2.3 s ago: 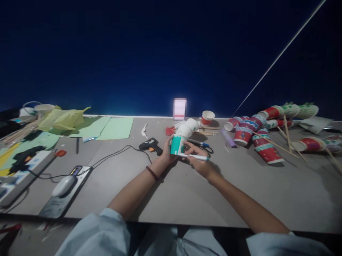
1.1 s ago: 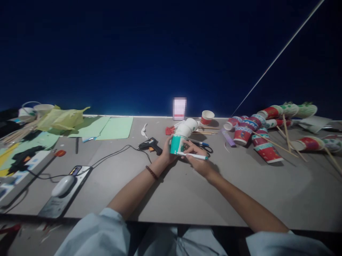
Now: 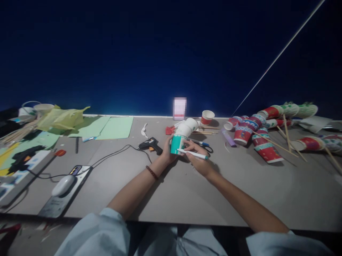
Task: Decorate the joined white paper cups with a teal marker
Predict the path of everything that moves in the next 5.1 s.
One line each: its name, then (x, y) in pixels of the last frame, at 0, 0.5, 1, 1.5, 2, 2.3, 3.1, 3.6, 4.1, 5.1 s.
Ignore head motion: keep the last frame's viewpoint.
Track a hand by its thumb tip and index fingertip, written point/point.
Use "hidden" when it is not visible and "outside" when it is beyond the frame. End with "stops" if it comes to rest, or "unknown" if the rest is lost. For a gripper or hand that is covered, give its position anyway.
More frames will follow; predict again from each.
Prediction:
teal marker with white barrel: (193, 154) (193, 155) (191, 156) (200, 150) stops
right hand: (186, 152)/(184, 153) (185, 154)/(184, 156) (185, 155)/(184, 157) (193, 147)/(191, 148) stops

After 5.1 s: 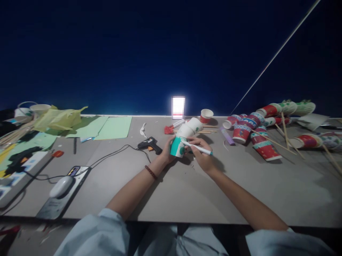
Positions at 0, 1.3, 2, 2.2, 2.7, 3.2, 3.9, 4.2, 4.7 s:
right hand: (191, 144)/(190, 146) (191, 146)/(190, 148) (187, 148)/(185, 146) (186, 149)/(185, 147) (185, 150)/(183, 147) (184, 151)/(183, 149) (186, 150)/(185, 151) (187, 148)/(185, 145) (186, 150)/(184, 149)

